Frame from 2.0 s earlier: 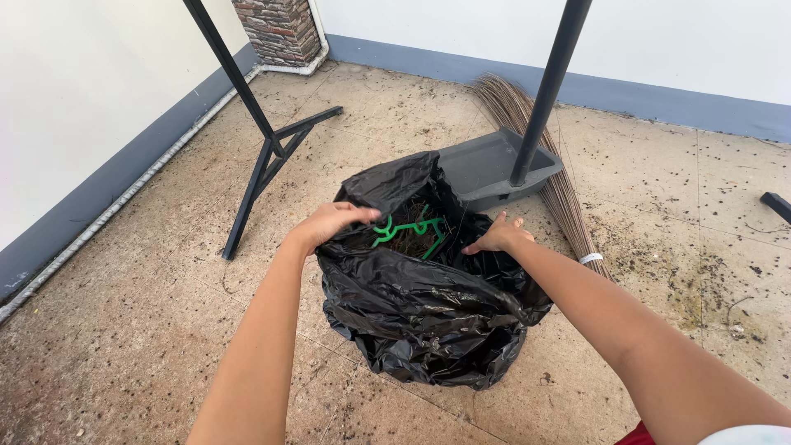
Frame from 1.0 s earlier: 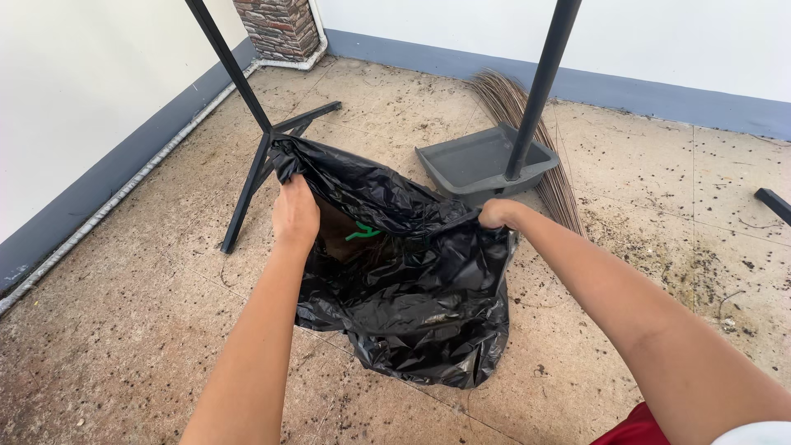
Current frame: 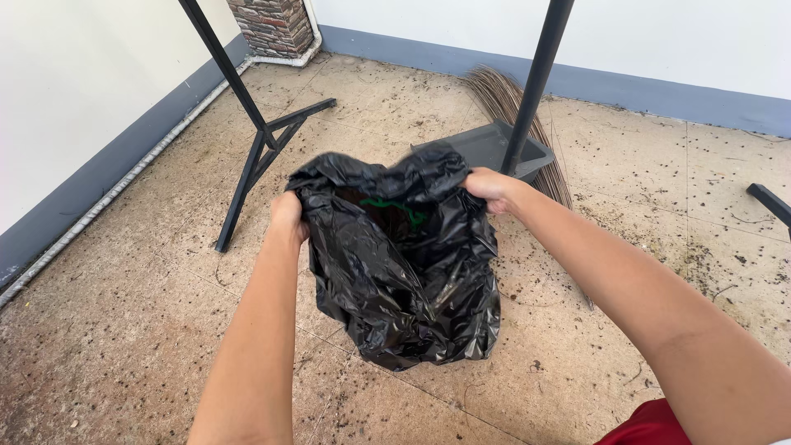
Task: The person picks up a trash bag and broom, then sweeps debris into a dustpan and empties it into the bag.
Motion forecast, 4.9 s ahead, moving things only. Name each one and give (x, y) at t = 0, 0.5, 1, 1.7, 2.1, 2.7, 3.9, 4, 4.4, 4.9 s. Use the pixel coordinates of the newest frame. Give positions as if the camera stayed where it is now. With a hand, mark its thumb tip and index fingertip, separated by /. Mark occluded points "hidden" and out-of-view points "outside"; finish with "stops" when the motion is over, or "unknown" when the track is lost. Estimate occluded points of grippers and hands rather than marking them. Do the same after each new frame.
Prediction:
black plastic trash bag: (398, 253) (375, 212) (413, 237) (358, 278) (386, 288) (392, 292) (404, 270) (406, 267) (405, 256) (404, 274)
stick broom with white band: (541, 155) (541, 155) (541, 155) (541, 155) (541, 155) (541, 155) (541, 155) (541, 155) (541, 155) (597, 169)
left hand: (299, 195)/(309, 189) (290, 180)/(268, 168) (338, 237)/(322, 198) (317, 213)/(314, 192) (303, 273)/(297, 251) (316, 285)/(304, 264) (379, 213)/(368, 202) (385, 214)/(373, 203) (429, 216)/(394, 160) (466, 289)/(459, 234)
right hand: (446, 182)/(441, 189) (459, 167)/(460, 169) (390, 234)/(372, 186) (404, 250)/(393, 202) (450, 269)/(451, 257) (411, 270)/(435, 203) (473, 234)/(481, 215) (489, 226)/(500, 208) (564, 238)/(578, 223) (559, 251)/(577, 231)

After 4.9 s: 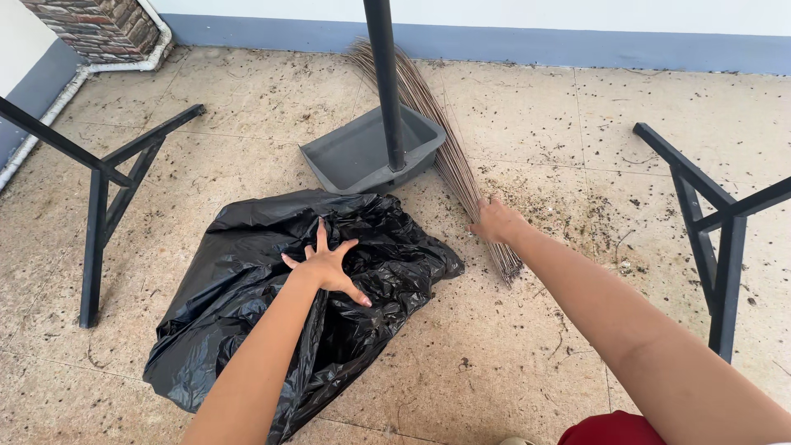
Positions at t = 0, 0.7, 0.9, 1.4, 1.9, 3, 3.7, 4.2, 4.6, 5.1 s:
black plastic trash bag: (297, 303) (288, 304) (282, 307) (248, 297) outside hidden outside outside outside outside
stick broom with white band: (454, 167) (445, 162) (444, 166) (438, 130) (413, 34) hidden hidden hidden hidden hidden
gray long-handled dustpan: (373, 151) (373, 151) (373, 151) (373, 151) (373, 151) (373, 151) (354, 103) (384, 41) (409, 3) outside
left hand: (368, 305)/(357, 238) (289, 267)/(279, 251) (276, 258)/(268, 246) (188, 295)/(188, 279) outside unknown
right hand: (468, 228)/(484, 202) (490, 236)/(476, 200) (489, 247)/(487, 199) (491, 233)/(505, 182) (501, 285)/(524, 207) outside outside outside outside outside

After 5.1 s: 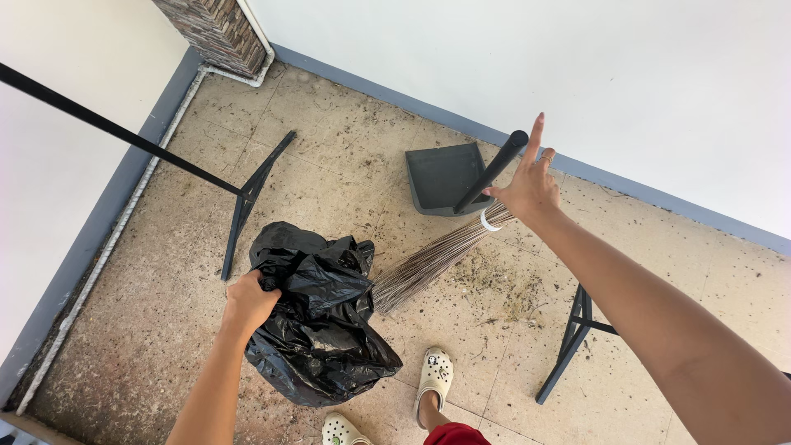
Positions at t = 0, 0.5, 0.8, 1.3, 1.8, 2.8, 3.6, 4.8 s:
black plastic trash bag: (319, 315) (308, 307) (290, 297) (268, 262) (261, 258) (253, 262) (254, 261) (246, 279)
stick broom with white band: (440, 256) (447, 285) (408, 223) (422, 133) (418, 116) (384, 137) (384, 178) (371, 169)
left hand: (277, 292)/(259, 276) (262, 282)/(246, 265) (248, 265)/(233, 249) (230, 251)/(220, 243) (218, 242)/(206, 237) (202, 255)/(186, 248) (199, 256)/(181, 249) (192, 273)/(173, 267)
right hand: (483, 191)/(551, 116) (509, 286)/(512, 267) (457, 231)/(460, 216) (445, 181)/(453, 152) (449, 148)/(453, 125) (392, 173)/(409, 157) (423, 214)/(414, 187) (426, 184)/(420, 155)

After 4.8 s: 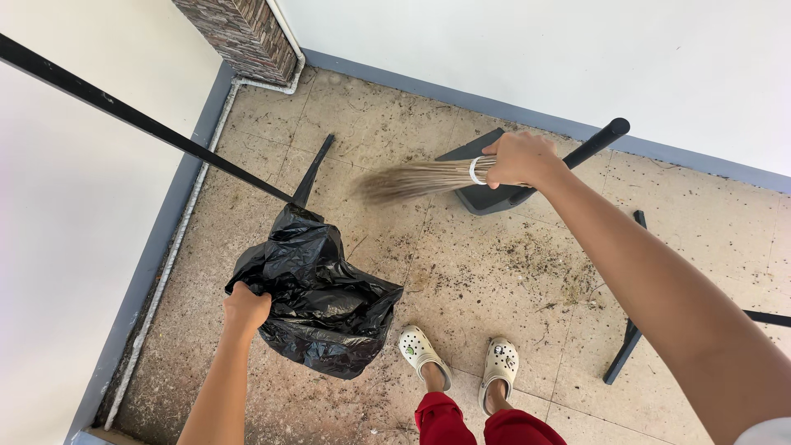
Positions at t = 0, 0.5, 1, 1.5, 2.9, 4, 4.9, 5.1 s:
black plastic trash bag: (316, 297) (334, 256) (367, 223) (378, 191) stops
stick broom with white band: (439, 177) (461, 217) (468, 249) (458, 225) (463, 228) (489, 262) (696, 314) (683, 336)
left hand: (266, 297)/(246, 292) (287, 250)/(269, 244) (330, 200)/(322, 189) (338, 147)/(336, 140) (364, 192)/(362, 188) (377, 266)/(374, 257) (514, 368)/(502, 342) (547, 352)/(530, 312)
right hand: (502, 188)/(488, 157) (528, 229)/(502, 195) (506, 229)/(506, 212) (501, 196)/(493, 192) (502, 207)/(507, 193) (522, 309)/(537, 312) (697, 382)/(710, 342) (736, 409)/(719, 363)

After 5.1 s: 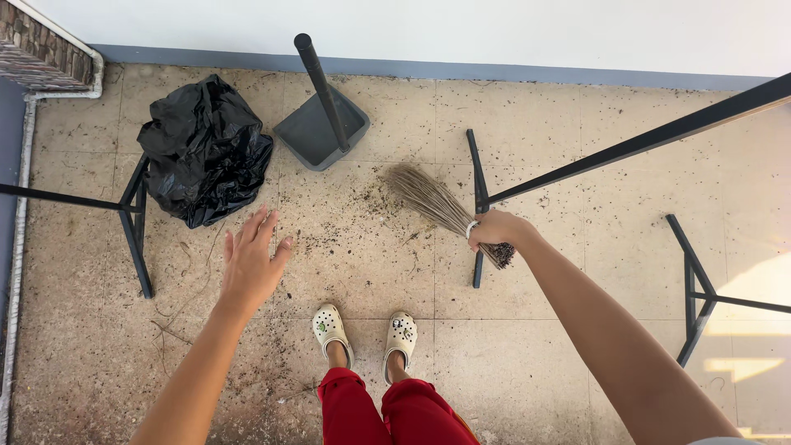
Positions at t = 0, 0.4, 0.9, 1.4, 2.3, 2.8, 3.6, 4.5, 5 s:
stick broom with white band: (445, 210) (495, 158) (473, 197) (467, 246) (483, 230) (433, 269) (439, 242) (451, 243) (435, 256)
left hand: (289, 241)/(275, 214) (323, 244)/(309, 213) (347, 239)/(330, 199) (346, 260)/(330, 221) (309, 285)/(290, 251) (298, 294)/(277, 260) (297, 293)/(277, 258) (278, 290)/(258, 257) (303, 275)/(285, 242)
right hand: (481, 252)/(481, 224) (499, 218)/(514, 185) (511, 244)/(511, 211) (512, 284)/(509, 259) (507, 279)/(514, 246) (472, 304)/(472, 276) (481, 287)/(480, 254) (457, 290)/(469, 269) (466, 284)/(465, 276)

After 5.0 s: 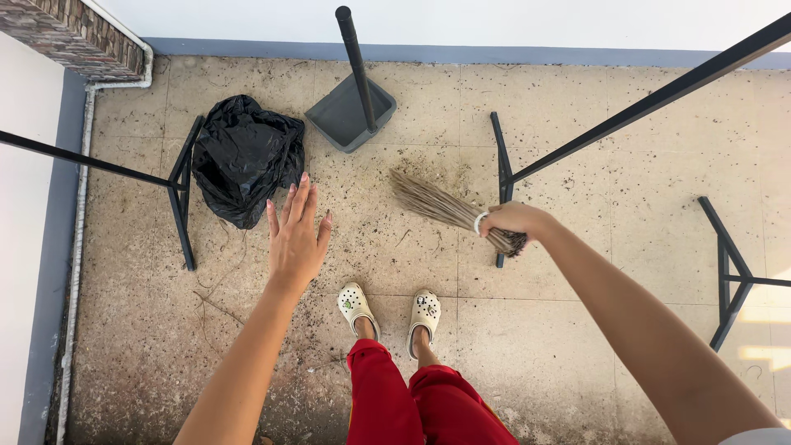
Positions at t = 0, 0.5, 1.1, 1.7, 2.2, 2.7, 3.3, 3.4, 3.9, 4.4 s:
stick broom with white band: (452, 210) (497, 152) (447, 184) (343, 273) outside (274, 433) (282, 409) (271, 434) outside outside
left hand: (328, 218)/(311, 188) (329, 217)/(312, 190) (319, 214)/(301, 187) (232, 306)/(203, 286) outside/(139, 442) outside outside outside/(197, 439) outside outside
right hand: (483, 235)/(482, 230) (492, 199)/(510, 197) (476, 228)/(484, 203) (376, 310)/(384, 309) (319, 441)/(328, 442) (308, 429)/(320, 424) (315, 429)/(328, 422) (301, 443)/(312, 438) (251, 430)/(262, 400) (248, 395)/(255, 357)

